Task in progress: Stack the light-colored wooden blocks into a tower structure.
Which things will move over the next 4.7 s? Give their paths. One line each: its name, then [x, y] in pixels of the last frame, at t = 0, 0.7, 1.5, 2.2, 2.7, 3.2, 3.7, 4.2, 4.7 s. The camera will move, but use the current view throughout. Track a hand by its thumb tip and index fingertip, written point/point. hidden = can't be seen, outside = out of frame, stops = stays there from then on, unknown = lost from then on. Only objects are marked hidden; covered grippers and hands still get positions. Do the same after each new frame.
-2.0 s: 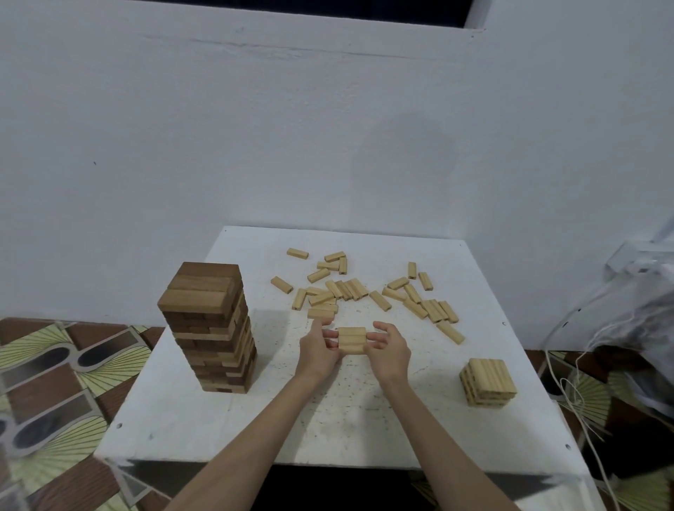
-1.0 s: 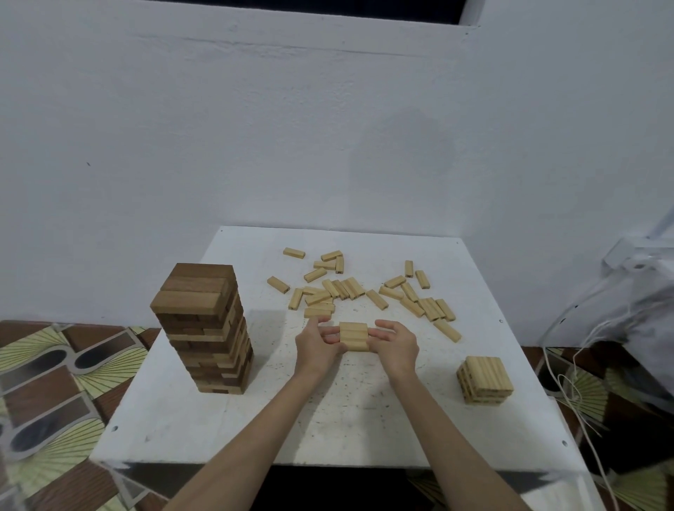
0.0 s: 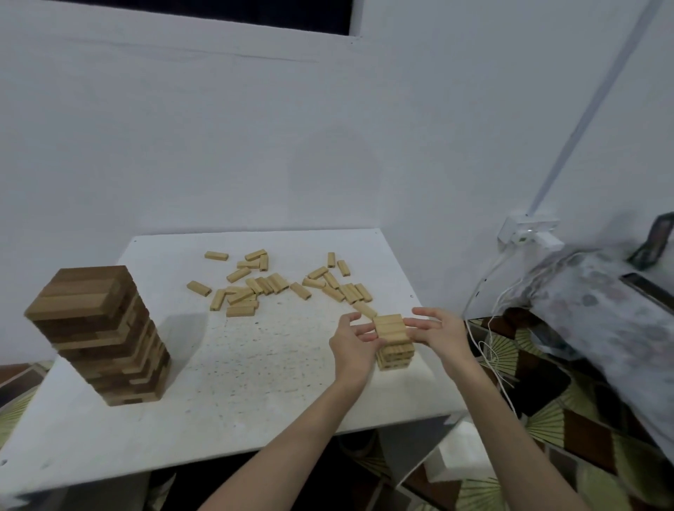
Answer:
bunch of loose light wooden blocks: [245, 282] [245, 282] [245, 282] [245, 282] [245, 282] [249, 285] [259, 288] [262, 312] [255, 334]
bunch of loose light wooden blocks: [336, 286] [336, 286] [336, 286] [336, 286] [336, 286] [339, 283] [337, 287] [333, 308] [326, 320]
left hand: [385, 340]/[361, 317] [391, 349]/[368, 323] [358, 306]/[364, 317] [372, 306]/[391, 322] [288, 294]/[285, 286] [238, 258]/[208, 254] [270, 265]/[266, 254] [272, 292]/[274, 280] [251, 305]/[254, 293]
right hand: [405, 335]/[411, 315] [412, 343]/[418, 322] [428, 311]/[423, 313] [435, 307]/[418, 317] [347, 288]/[353, 275] [311, 265]/[336, 256] [310, 275]/[324, 276] [306, 292]/[309, 302] [292, 307]/[296, 291]

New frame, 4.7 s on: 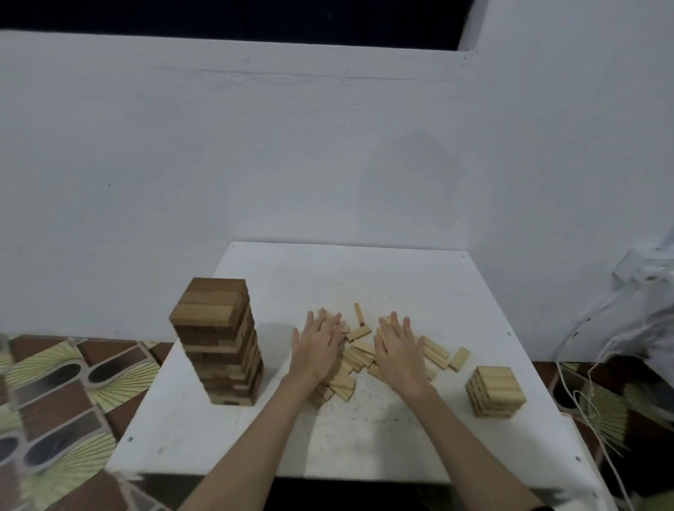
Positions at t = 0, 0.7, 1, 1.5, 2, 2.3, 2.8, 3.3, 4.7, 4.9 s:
row of three light wooden blocks: hidden hidden hidden [359, 405] [363, 399] [363, 399] [363, 399] [364, 399] [506, 381] [506, 382]
bunch of loose light wooden blocks: [339, 355] [337, 340] stops
left hand: [338, 326]/[339, 312] [311, 392]/[323, 371] [327, 398]/[330, 390] [347, 404]/[344, 385] [346, 394]/[353, 378] [358, 418]/[357, 382] [366, 424]/[362, 367] [369, 424]/[358, 363] [526, 405]/[494, 343] [528, 406]/[492, 343]
right hand: [378, 332]/[381, 315] [366, 394]/[363, 371] [376, 403]/[374, 379] [360, 415]/[362, 378] [383, 406]/[373, 374] [384, 410]/[373, 378] [365, 417]/[364, 355] [365, 421]/[360, 354] [509, 400]/[499, 335] [506, 401]/[496, 336]

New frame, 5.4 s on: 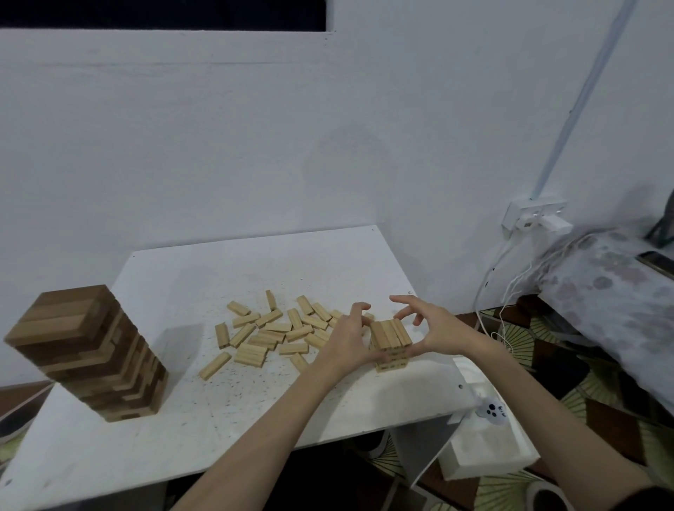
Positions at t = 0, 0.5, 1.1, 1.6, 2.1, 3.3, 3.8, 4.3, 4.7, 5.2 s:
left hand: [396, 357]/[369, 305] [404, 354]/[374, 302] [387, 304]/[354, 306] [359, 283]/[357, 320] [366, 284]/[362, 312] [409, 353]/[373, 296] [407, 340]/[366, 294] [363, 284]/[358, 318] [367, 283]/[360, 313] [366, 283]/[363, 316]
right hand: [399, 354]/[389, 297] [397, 355]/[389, 296] [400, 327]/[408, 288] [400, 281]/[403, 304] [399, 285]/[403, 300] [396, 356]/[383, 295] [398, 348]/[393, 290] [402, 277]/[406, 299] stops

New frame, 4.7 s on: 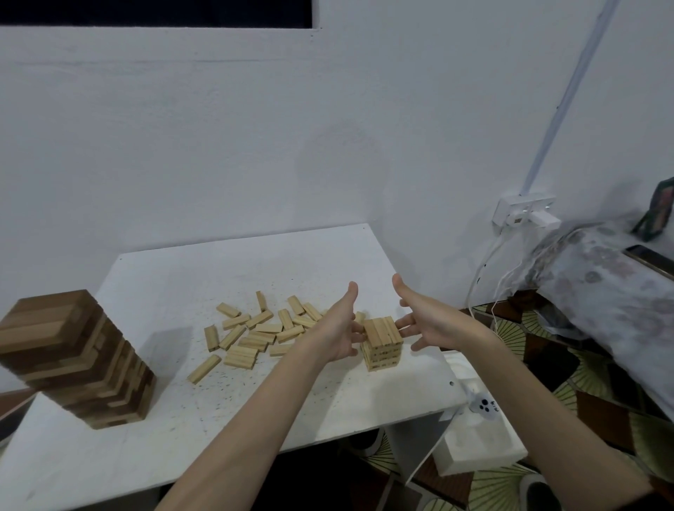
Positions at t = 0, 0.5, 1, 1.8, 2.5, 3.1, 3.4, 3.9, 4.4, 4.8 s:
row of three light wooden blocks: [244, 354] [244, 354] [244, 354] [244, 354] [244, 354] [244, 358] [246, 372] stops
left hand: [356, 282]/[350, 312] [355, 282]/[354, 315] [382, 359]/[358, 301] [388, 355]/[359, 296] [227, 348]/[239, 336] [230, 361]/[239, 326] [232, 378]/[233, 340] [237, 386]/[222, 350] stops
right hand: [394, 275]/[398, 295] [394, 273]/[398, 293] [398, 354]/[386, 285] [382, 356]/[365, 290] [271, 367]/[265, 339] [258, 365]/[254, 326] [269, 371]/[251, 335] [258, 379]/[266, 344] [267, 372]/[269, 345] [268, 370]/[270, 346]

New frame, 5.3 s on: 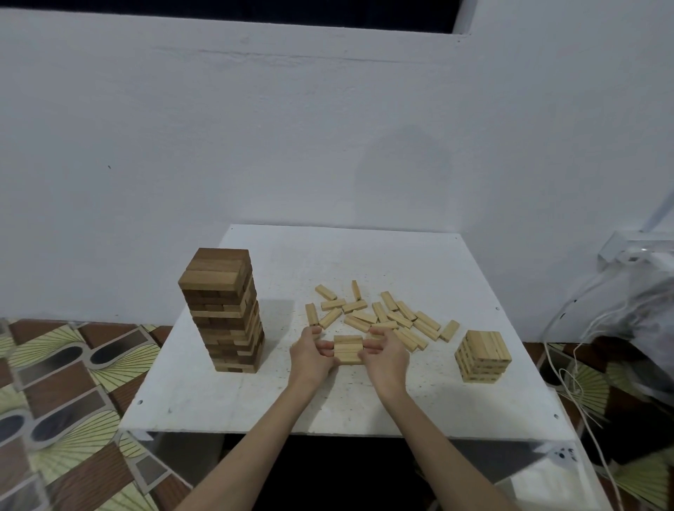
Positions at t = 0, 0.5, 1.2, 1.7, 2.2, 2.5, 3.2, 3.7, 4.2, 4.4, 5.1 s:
row of three light wooden blocks: [349, 350] [409, 307] [492, 336] stops
left hand: [338, 359]/[322, 331] [399, 318]/[374, 292] [486, 349]/[457, 317] [484, 352]/[455, 321] [482, 339]/[448, 305] [490, 372]/[470, 298] [499, 369]/[480, 300] [498, 364]/[470, 289] [358, 305]/[355, 297] [315, 330]/[320, 321] [350, 357]/[341, 336]
right hand: [364, 354]/[369, 332] [425, 314]/[435, 288] [511, 346]/[519, 320] [508, 351]/[515, 325] [519, 339]/[523, 313] [509, 373]/[490, 301] [498, 369]/[481, 295] [504, 365]/[486, 289] [417, 321]/[407, 300] [389, 348]/[391, 329] [374, 350]/[379, 326]

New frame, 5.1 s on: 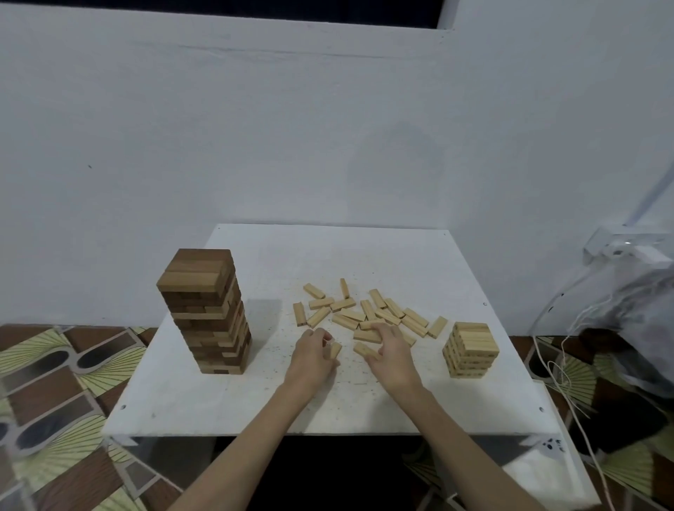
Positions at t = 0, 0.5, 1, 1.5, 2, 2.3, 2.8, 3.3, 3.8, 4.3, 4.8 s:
row of three light wooden blocks: hidden [354, 357] [356, 352] [349, 353] [347, 352] [347, 352] [346, 351] [381, 316] [469, 326] [476, 333] [475, 333]
left hand: [338, 356]/[329, 335] [353, 371]/[337, 331] [363, 373]/[346, 325] [343, 372]/[344, 322] [346, 371]/[343, 323] [347, 372]/[341, 321] [352, 372]/[337, 315] [389, 332]/[368, 274] [486, 343]/[455, 280] [497, 351]/[464, 291] [480, 360]/[452, 293]
right hand: [361, 348]/[366, 325] [370, 348]/[368, 326] [375, 360]/[365, 329] [354, 377]/[360, 319] [351, 374]/[348, 318] [349, 372]/[346, 315] [345, 372]/[342, 314] [380, 333]/[377, 275] [471, 343]/[465, 281] [480, 353]/[473, 291] [489, 360]/[475, 291]

